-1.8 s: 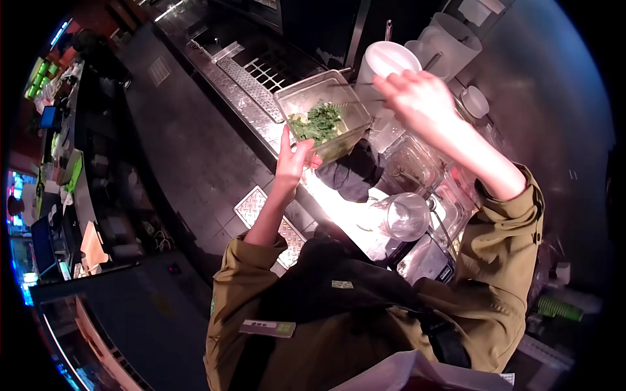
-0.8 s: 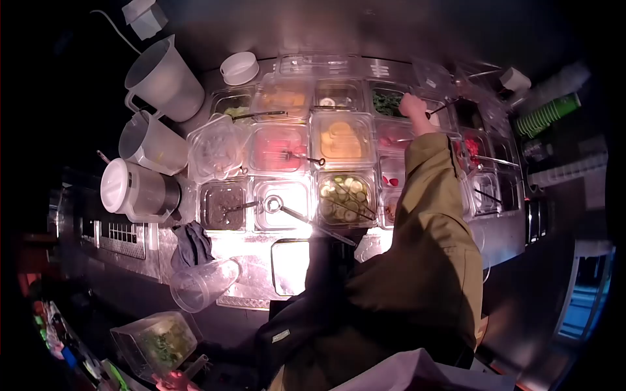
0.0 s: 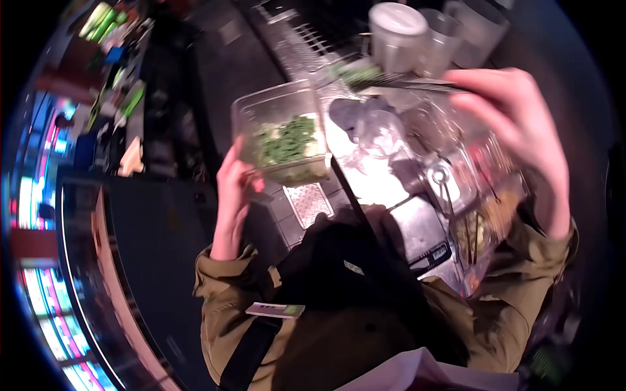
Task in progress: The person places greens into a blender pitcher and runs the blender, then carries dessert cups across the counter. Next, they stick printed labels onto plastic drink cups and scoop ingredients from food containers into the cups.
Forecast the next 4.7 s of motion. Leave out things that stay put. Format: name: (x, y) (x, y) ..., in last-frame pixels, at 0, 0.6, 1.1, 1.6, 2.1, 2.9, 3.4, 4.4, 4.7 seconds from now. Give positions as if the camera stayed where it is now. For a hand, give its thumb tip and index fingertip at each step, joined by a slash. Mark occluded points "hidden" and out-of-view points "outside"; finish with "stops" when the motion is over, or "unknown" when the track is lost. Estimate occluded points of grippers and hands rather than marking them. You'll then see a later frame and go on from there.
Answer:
clear blender pitcher: (282, 135) (274, 155) (253, 148) (224, 107) (191, 47) outside outside outside outside
metal tongs: (411, 83) (558, 243) hidden hidden hidden hidden hidden hidden hidden
left hand: (245, 167)/(245, 139) (235, 163)/(236, 151) (228, 163)/(229, 157) (194, 122)/(197, 117) (185, 57)/(190, 55) (177, 0)/(178, 0) outside outside outside
right hand: (461, 101)/(450, 78) (563, 248)/(564, 250) (581, 203)/(590, 199) outside outside outside outside outside outside

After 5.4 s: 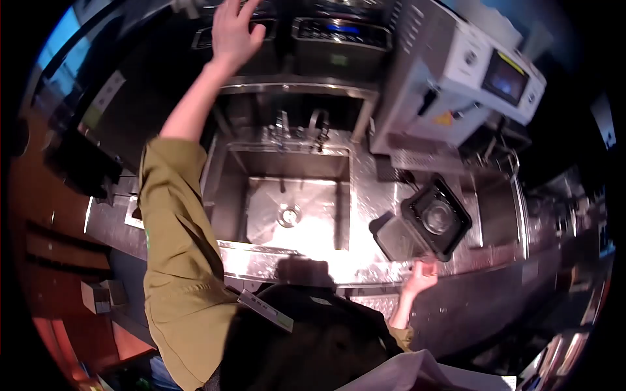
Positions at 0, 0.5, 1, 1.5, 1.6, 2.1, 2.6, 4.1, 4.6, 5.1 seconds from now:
clear blender pitcher: (409, 233) (262, 95) (204, 27) outside outside hidden hidden hidden hidden hidden
black square pitcher lid: (437, 217) (289, 40) hidden hidden hidden hidden hidden hidden hidden hidden
left hand: (264, 26)/outside outside unknown
right hand: (418, 262)/(424, 263) (330, 117)/(331, 121) unknown

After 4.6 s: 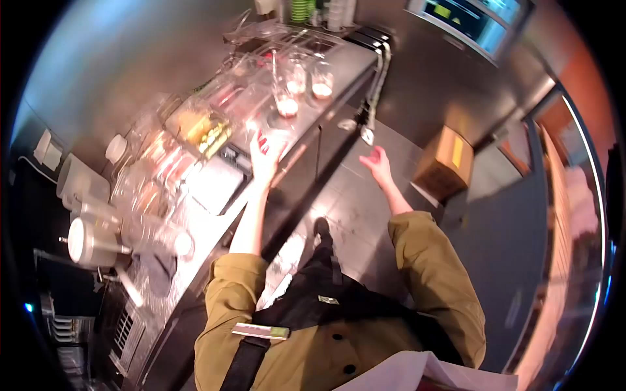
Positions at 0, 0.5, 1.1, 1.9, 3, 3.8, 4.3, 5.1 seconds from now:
clear dessert cup with cream and red fruit: (287, 102) (280, 92) (293, 139) hidden hidden hidden hidden hidden
clear dessert cup with cream and red fruit: (294, 77) (294, 77) (287, 105) hidden hidden hidden hidden hidden
clear dessert cup with cream and red fruit: (322, 82) (328, 67) (332, 90) hidden hidden hidden hidden hidden
left hand: (286, 145)/(261, 129) (290, 92)/(276, 84) (282, 123)/(273, 124) unknown
right hand: (361, 162)/(376, 150) (333, 81)/(324, 67) (318, 91)/(303, 99) unknown

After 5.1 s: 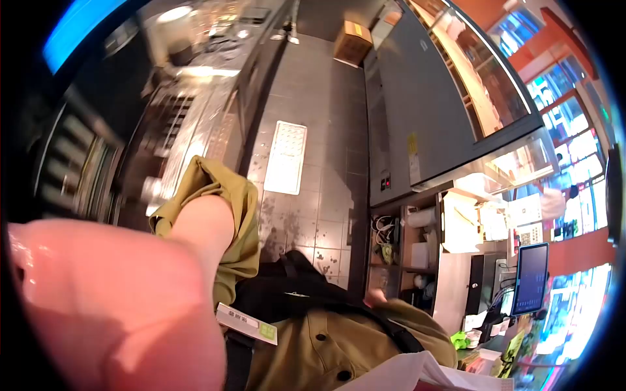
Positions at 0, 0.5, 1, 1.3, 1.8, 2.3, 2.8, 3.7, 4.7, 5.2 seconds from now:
long strip of printed labels: (294, 18) (294, 18) (294, 18) (294, 18) (286, 16) (306, 20) (310, 12) (302, 3) stops
right hand: (363, 288)/(364, 289) (364, 101)/(362, 103) (365, 64)/(366, 63) (360, 35)/(362, 35) outside outside outside outside outside outside

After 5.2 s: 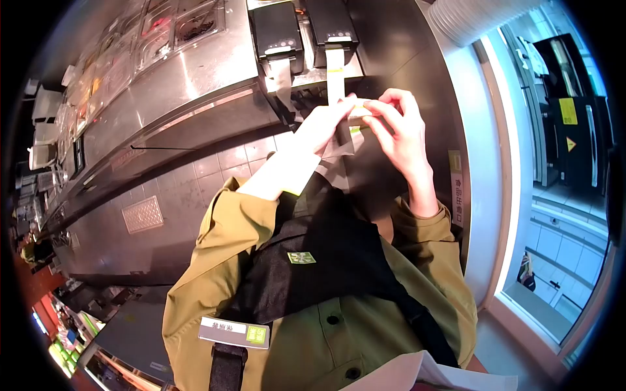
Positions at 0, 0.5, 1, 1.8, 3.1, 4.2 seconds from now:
long strip of printed labels: (341, 103) (335, 70) (328, 46) hidden hidden hidden
white and green printed label: (296, 176) (308, 109) (307, 61) hidden (120, 75) hidden
white and green printed label: (360, 110) (364, 102) (365, 70) (305, 74) (151, 16) (91, 128)
tall frosted plastic cup: hidden hidden hidden hidden (144, 10) (79, 130)
left hand: (353, 101)/(364, 100) (356, 80)/(366, 87) (360, 53)/(366, 61) outside (127, 27)/(103, 40) (80, 105)/(78, 103)
right hand: (370, 119)/(374, 104) (372, 96)/(376, 90) (351, 34)/(351, 20) outside unknown

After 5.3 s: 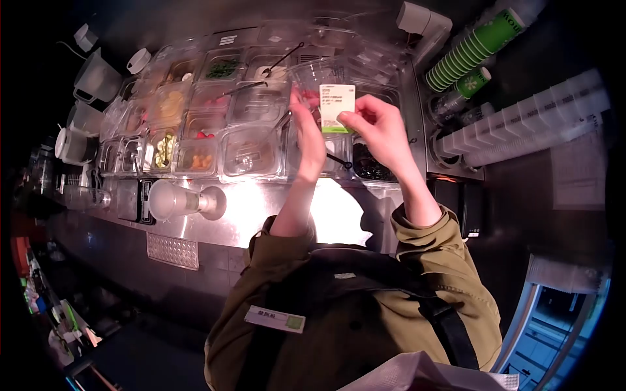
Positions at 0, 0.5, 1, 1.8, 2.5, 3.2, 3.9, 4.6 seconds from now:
long strip of printed labels: hidden hidden (456, 269) (456, 269) (456, 269) (459, 298) (470, 340) (471, 336)
white and green printed label: (336, 109) (264, 207) (409, 295) (405, 316) (348, 278) (278, 223) stops
short clear plastic cup: (321, 93) (255, 195) (391, 284) (402, 308) (337, 263) (264, 206) stops
left hand: (292, 104)/(292, 85) (258, 219)/(264, 190) (405, 291)/(394, 268) (413, 319)/(419, 302) (349, 279)/(334, 261) (385, 279)/(381, 272) (478, 336)/(477, 337) (474, 337)/(472, 337)
right hand: (345, 116)/(350, 115) (374, 248)/(370, 237) (428, 294)/(429, 291) (436, 311)/(445, 290) (419, 279)/(423, 263) (458, 323)/(461, 315) (471, 349)/(475, 344) (468, 349)/(473, 351)

